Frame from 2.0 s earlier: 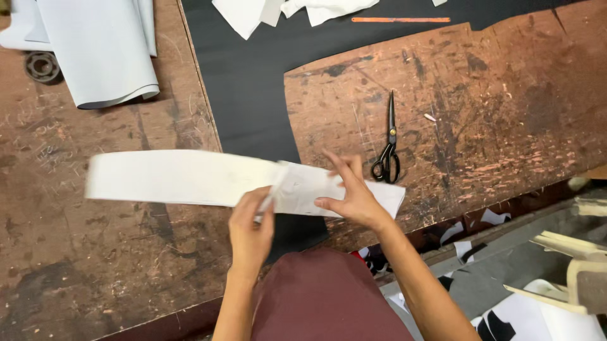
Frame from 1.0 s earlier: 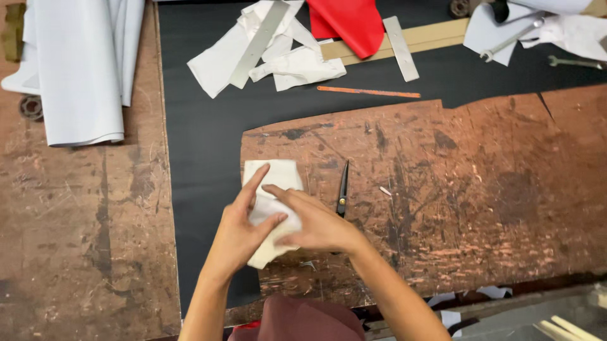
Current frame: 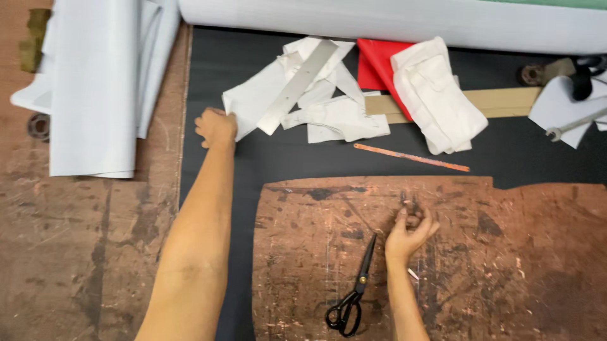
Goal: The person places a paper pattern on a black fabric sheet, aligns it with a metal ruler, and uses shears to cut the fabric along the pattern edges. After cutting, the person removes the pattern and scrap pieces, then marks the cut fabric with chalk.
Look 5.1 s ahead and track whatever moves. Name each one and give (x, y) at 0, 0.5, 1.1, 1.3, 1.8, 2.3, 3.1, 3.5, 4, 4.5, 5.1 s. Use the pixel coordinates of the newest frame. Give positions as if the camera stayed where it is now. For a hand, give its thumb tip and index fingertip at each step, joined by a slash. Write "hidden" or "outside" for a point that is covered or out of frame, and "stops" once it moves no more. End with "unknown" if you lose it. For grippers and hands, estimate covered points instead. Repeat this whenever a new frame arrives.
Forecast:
long white paper pattern with rounded end: (267, 92) (244, 107) (205, 219) (201, 237) (182, 272) (182, 272) (218, 259) (228, 262) (235, 255) (234, 299) (262, 273)
metal ruler: (297, 87) (281, 100) (219, 189) (210, 205) (213, 205) (262, 243) (291, 267) stops
left hand: (235, 113)/(222, 109) (190, 127)/(184, 129) (205, 295)/(203, 297) (215, 309)/(209, 308) (171, 263)/(146, 246) (205, 268)/(199, 233) (237, 248)/(249, 212) (228, 244)/(238, 205) (230, 259)/(235, 216) (219, 316)/(247, 293) (245, 211)/(249, 207)
right hand: (402, 210)/(421, 204) (398, 201)/(411, 196) (359, 196)/(368, 186) (246, 221)/(259, 192) (235, 240)/(254, 215) (265, 292)/(295, 282) (220, 324)/(239, 286) outside/(242, 317) outside outside (286, 267)/(294, 247)

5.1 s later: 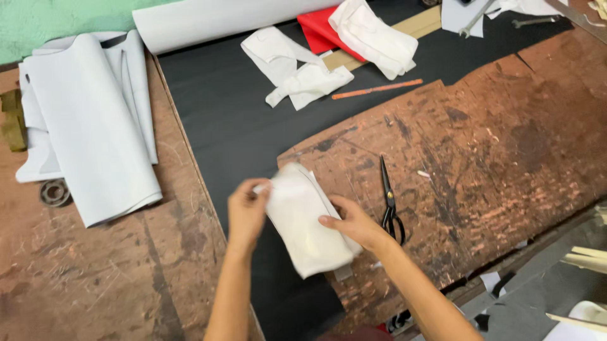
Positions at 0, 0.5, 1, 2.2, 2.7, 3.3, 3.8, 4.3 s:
long white paper pattern with rounded end: (308, 223) (195, 59) (189, 99) hidden hidden hidden hidden hidden
white paper pattern with curved notch and narrow tip: (311, 85) (309, 79) (283, 194) (265, 251) (263, 249) (259, 260) (298, 252) (254, 233)
left hand: (267, 188)/(268, 184) (171, 103)/(150, 108) (277, 210)/(267, 202) (267, 216)/(262, 193) unknown
right hand: (322, 217)/(320, 202) (332, 93)/(327, 86) (292, 241)/(288, 223) (300, 289)/(310, 271) (303, 320)/(313, 284) (310, 326)/(307, 306) (314, 309)/(321, 265) (294, 289)/(303, 265)

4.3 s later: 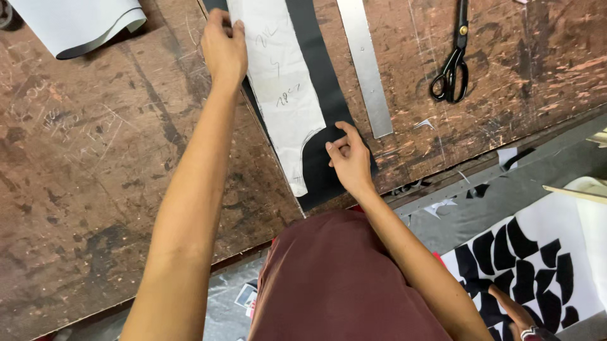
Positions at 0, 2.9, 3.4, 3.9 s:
left hand: (242, 14)/(228, 8) (282, 3)/outside unknown
right hand: (323, 144)/(333, 119) (302, 171)/(321, 127) (307, 190)/(319, 151) (313, 162)/(330, 123)

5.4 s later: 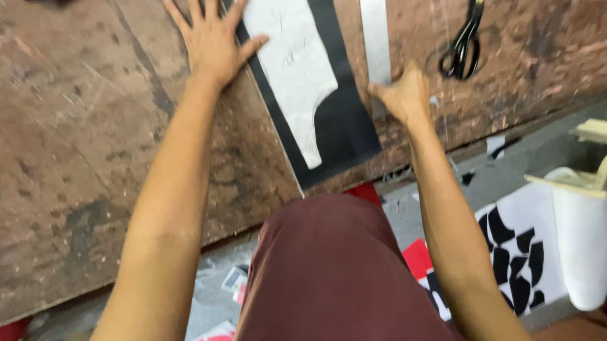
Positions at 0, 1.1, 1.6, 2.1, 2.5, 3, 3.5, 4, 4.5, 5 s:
metal ruler: (377, 43) outside (296, 33) stops
left hand: (273, 32)/outside (274, 36)/outside (307, 148)/(299, 108) (294, 180)/(298, 158) (293, 151)/(291, 126) (306, 158)/(301, 129) (306, 156)/(302, 127) stops
right hand: (363, 80)/(395, 65) (296, 17)/outside (329, 100)/(331, 74) (300, 162)/(298, 138) (300, 162)/(296, 141) (330, 170)/(323, 154) (338, 150)/(336, 132) (338, 145)/(334, 128) (344, 139)/(339, 126) (346, 138)/(341, 124)

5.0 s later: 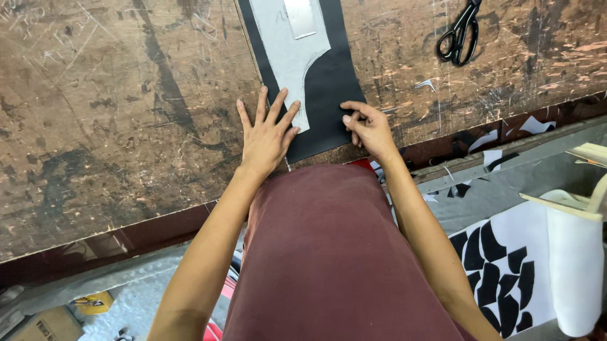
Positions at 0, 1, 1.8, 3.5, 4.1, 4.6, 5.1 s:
black tailor's shears: (469, 13) (469, 13) (469, 13) (469, 13) outside (417, 70) (344, 209)
left hand: (298, 129)/(300, 102) (288, 127)/(300, 102) (159, 160)/(73, 162) unknown
right hand: (339, 114)/(336, 100) (339, 113)/(337, 101) (342, 117)/(339, 104) (431, 53)/(457, 35) (445, 46)/(470, 26) (430, 114)/(423, 122) (369, 244)/(362, 233)

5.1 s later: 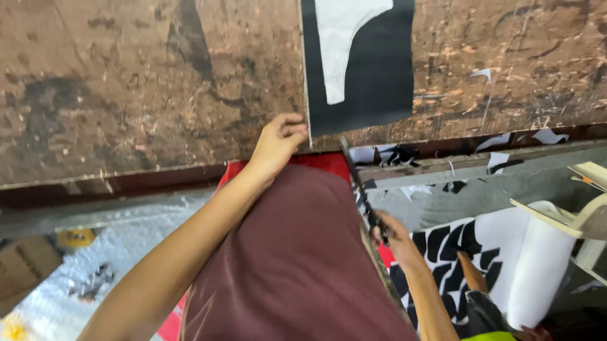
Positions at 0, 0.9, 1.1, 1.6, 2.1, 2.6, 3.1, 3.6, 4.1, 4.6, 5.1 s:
black tailor's shears: (363, 194) (341, 171) (341, 169) (337, 156) (333, 143) (329, 131) (324, 110) (321, 86) (321, 57) (315, 31) outside
narrow black fabric strip: hidden hidden hidden (315, 120) (314, 122) (312, 123) (307, 118) (305, 119) (293, 112) (278, 102) (268, 98)
left hand: (303, 135)/(301, 121) (312, 136)/(314, 143) (312, 136)/(314, 144) (312, 137)/(314, 143) (311, 140)/(311, 146) (307, 143)/(307, 149) (301, 149)/(300, 155) (297, 154)/(295, 161) (283, 158)/(283, 166) (264, 162)/(262, 169) (249, 163)/(244, 173)
right hand: (373, 230)/(367, 217) (343, 211)/(341, 194) (342, 210)/(340, 194) (340, 199)/(337, 184) (335, 189)/(333, 173) (329, 180)/(328, 164) (325, 165)/(321, 153) (319, 149)/(316, 137) (314, 131)/(311, 121) (311, 112)/(307, 104) (307, 87)/(302, 81)

